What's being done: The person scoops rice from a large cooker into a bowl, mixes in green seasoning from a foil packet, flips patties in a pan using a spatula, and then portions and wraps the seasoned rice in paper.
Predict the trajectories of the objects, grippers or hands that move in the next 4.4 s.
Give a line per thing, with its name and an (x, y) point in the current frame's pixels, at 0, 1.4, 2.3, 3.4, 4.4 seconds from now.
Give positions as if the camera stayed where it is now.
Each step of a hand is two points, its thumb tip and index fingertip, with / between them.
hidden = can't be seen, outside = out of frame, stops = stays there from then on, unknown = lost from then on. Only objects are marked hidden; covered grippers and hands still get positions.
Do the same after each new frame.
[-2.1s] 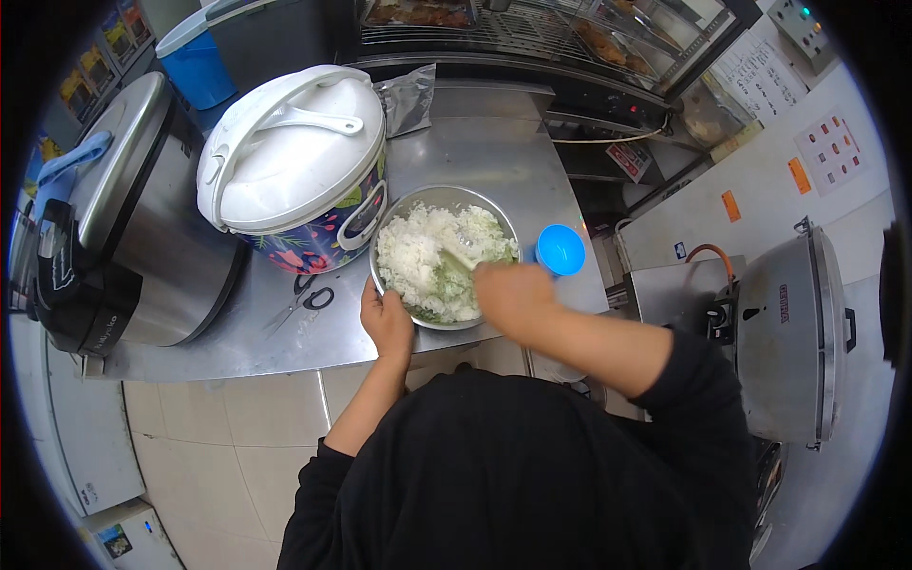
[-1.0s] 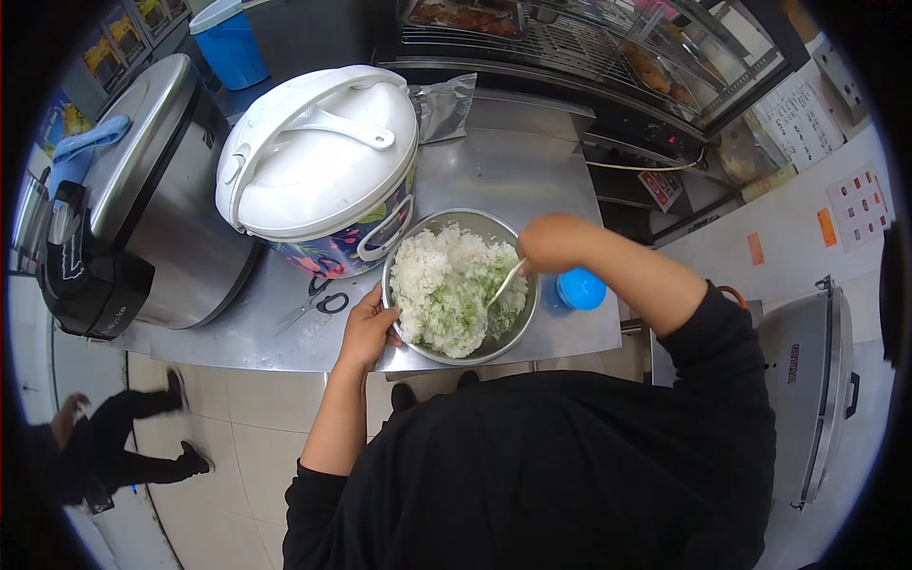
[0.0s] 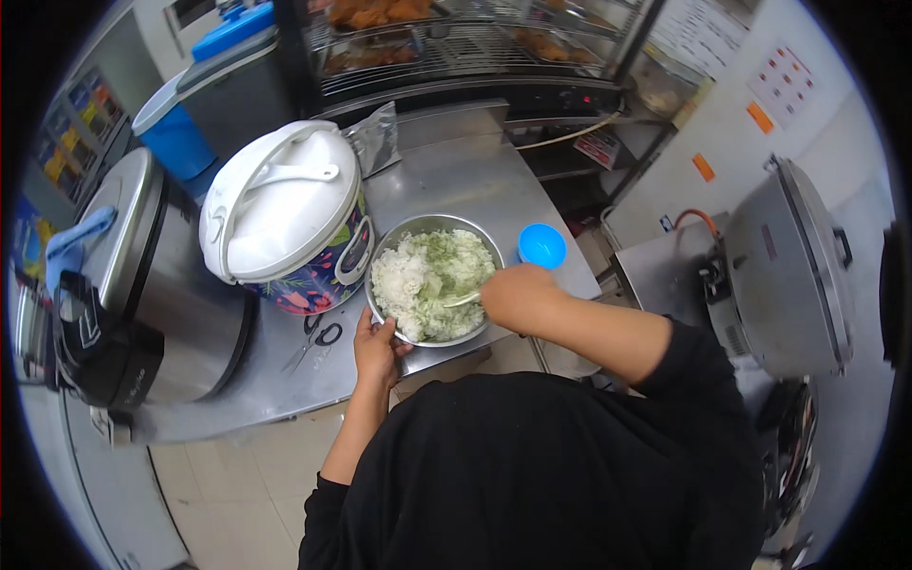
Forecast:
gray slotted spatula: hidden (807, 466) (812, 449) stops
left hand: (391, 313)/(380, 296) (695, 454)/(699, 448) (778, 479)/(776, 474) (778, 468)/(777, 464) (777, 458)/(777, 454)
right hand: (504, 299)/(503, 299) (787, 490)/(801, 487) (814, 468)/(809, 465) (803, 484)/(807, 482) (805, 478)/(806, 475)

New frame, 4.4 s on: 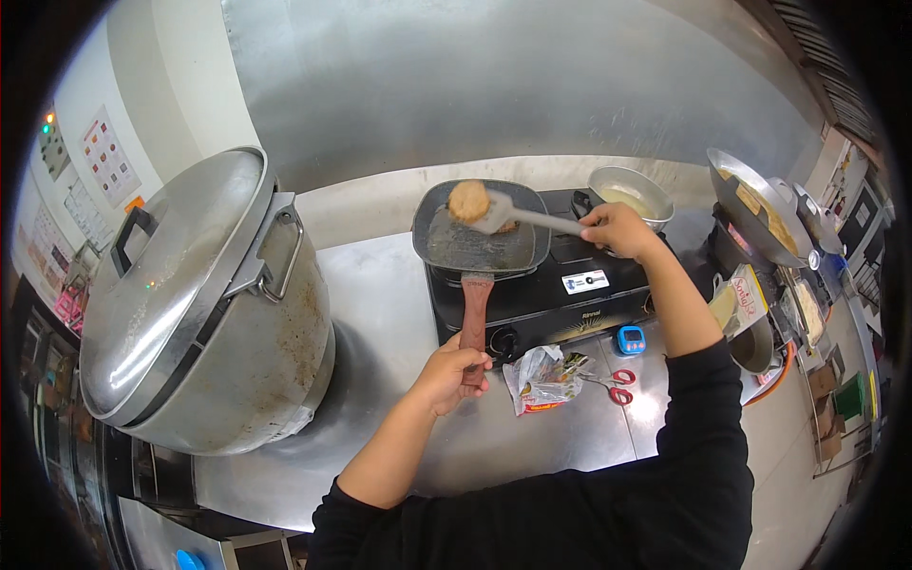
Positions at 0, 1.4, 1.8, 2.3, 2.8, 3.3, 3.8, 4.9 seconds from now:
gray slotted spatula: (530, 218) (524, 255) (526, 259) (559, 234) (589, 261) (589, 274) (597, 281) (597, 281)
round brown patty: (469, 201) (460, 246) stops
left hand: (484, 352)/(485, 335) (528, 351)/(524, 339) (528, 350)/(525, 340) (528, 351)/(525, 342) (524, 349)/(522, 339) (521, 349)/(520, 341) (521, 342)/(525, 337) outside
right hand: (585, 233)/(582, 225) (572, 303)/(562, 273) (569, 306)/(568, 269) (613, 293)/(598, 281) (603, 303)/(601, 301) (625, 312)/(618, 317) (620, 356)/(621, 352) outside

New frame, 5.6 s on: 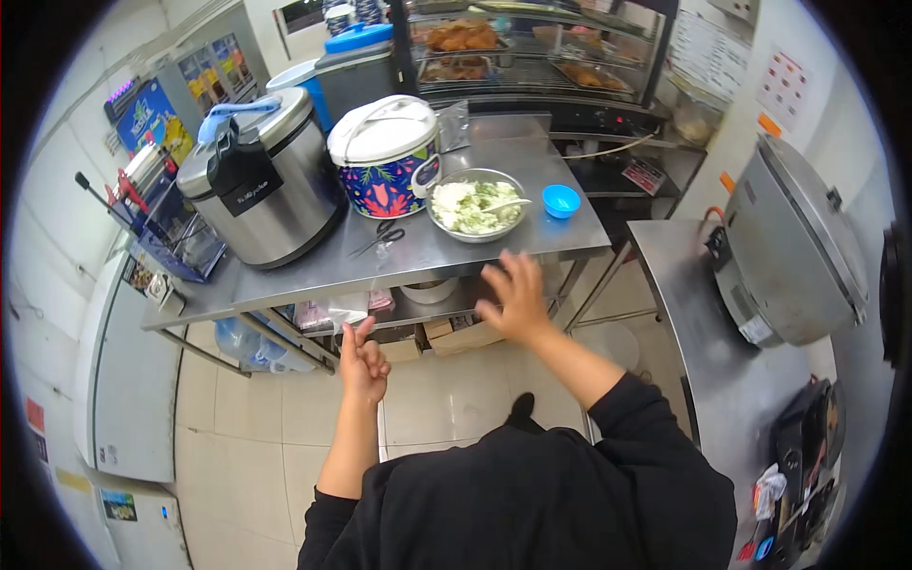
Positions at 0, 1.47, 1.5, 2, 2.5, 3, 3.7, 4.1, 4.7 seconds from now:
white rice paddle with green flecks: (503, 205) (504, 194) (505, 194) (472, 193) (466, 196) (484, 220) (502, 189) (477, 195) (467, 210)
left hand: (343, 323)/(375, 314) (451, 234)/(442, 229) (451, 234)/(442, 229) (453, 232)/(446, 223) (457, 233)/(446, 226) (451, 229)/(442, 216) (461, 239)/(446, 231) (462, 236)/(447, 225) (474, 247)/(454, 240)
right hand: (482, 304)/(485, 269) (530, 197)/(545, 209) (533, 195)/(547, 208) (502, 222)/(504, 219) (498, 223)/(503, 227) (511, 230)/(520, 233) (533, 196)/(544, 209) (505, 225)/(509, 223) (495, 217)/(507, 220)

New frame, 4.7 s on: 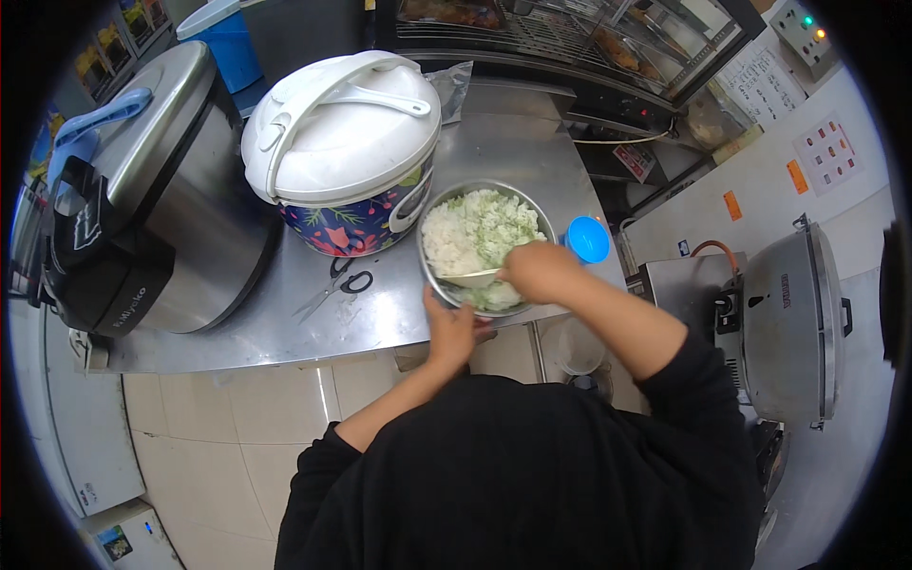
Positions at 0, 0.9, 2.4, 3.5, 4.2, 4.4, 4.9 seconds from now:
white rice paddle with green flecks: (476, 278) (478, 287) (465, 255) (500, 252) (505, 233) (550, 204) (490, 207)
left hand: (468, 301)/(436, 280) (447, 267)/(436, 242) (442, 264)/(431, 243) (443, 257)/(435, 234) (439, 253)/(434, 231) (432, 255)/(427, 232) (427, 250)/(428, 224)
right hand: (506, 274)/(519, 274) (506, 297)/(515, 301) (503, 285)/(503, 283) (525, 296)/(526, 287) (540, 227)/(545, 233) (571, 204)/(581, 207) (519, 223)/(525, 220)

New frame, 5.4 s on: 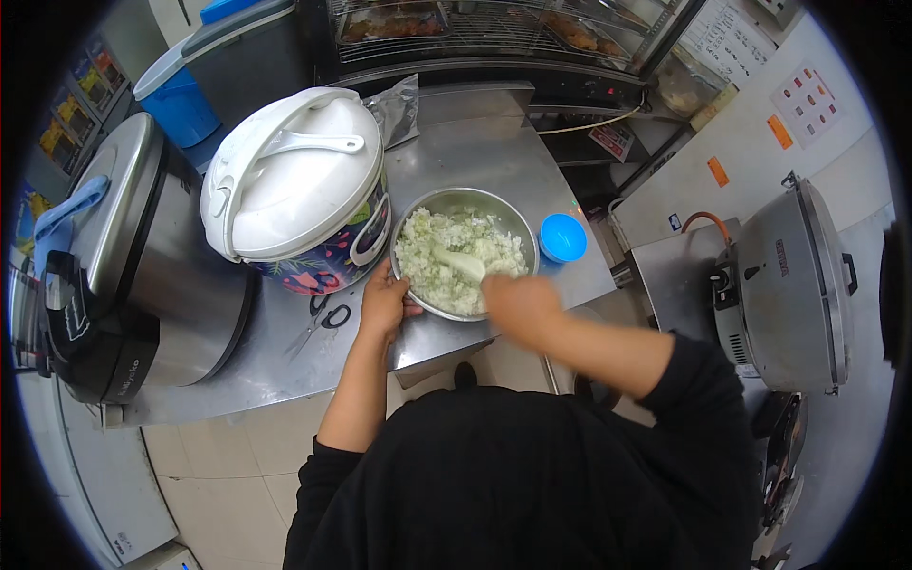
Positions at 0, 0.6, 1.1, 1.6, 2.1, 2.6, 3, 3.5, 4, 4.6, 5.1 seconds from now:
white rice paddle with green flecks: (465, 266) (459, 254) (499, 199) (465, 271) (472, 252) (468, 271) (464, 246) (453, 249) (445, 259) (484, 246) (467, 225)
right hand: (501, 295)/(506, 289) (485, 254)/(504, 256) (526, 193)/(529, 196) (491, 315)/(495, 309) (510, 260)/(511, 263) (510, 279)/(512, 279) (509, 250)/(510, 251) (497, 256)/(497, 256) (488, 281)/(489, 283) (519, 245)/(535, 244) (501, 251)/(503, 249)

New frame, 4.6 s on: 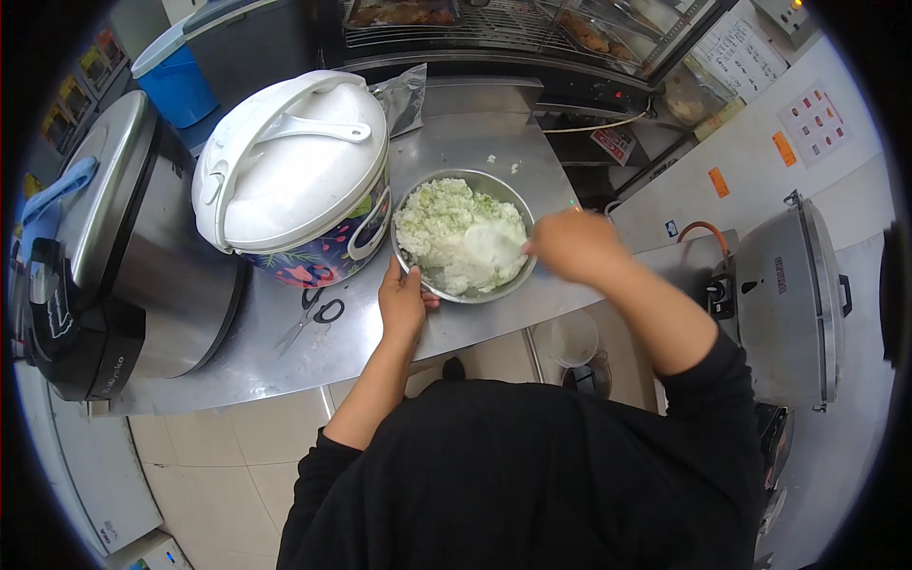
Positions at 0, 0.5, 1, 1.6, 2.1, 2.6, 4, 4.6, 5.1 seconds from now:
steel bowl of rice: (463, 237) (465, 233) (466, 234) (472, 234) (462, 235) (468, 236) (465, 241) (468, 250) (465, 256)
white rice paddle with green flecks: (496, 245) (478, 221) (491, 226) (497, 227) (505, 227) (477, 242) (514, 211) (528, 206) (488, 194)
left hand: (418, 263)/(411, 245) (421, 261)/(412, 244) (419, 262)/(408, 246) (424, 261)/(414, 243) (421, 266)/(413, 245) (423, 274)/(409, 253) (417, 271)/(401, 249) (405, 256)/(401, 235) (396, 259)/(387, 239)
right hand: (532, 248)/(548, 248) (512, 251)/(513, 249) (528, 260)/(534, 259) (533, 229)/(551, 226) (517, 242)/(531, 248) (509, 283)/(510, 278) (548, 240)/(560, 247) (555, 208)/(571, 210) (511, 179)/(519, 175)

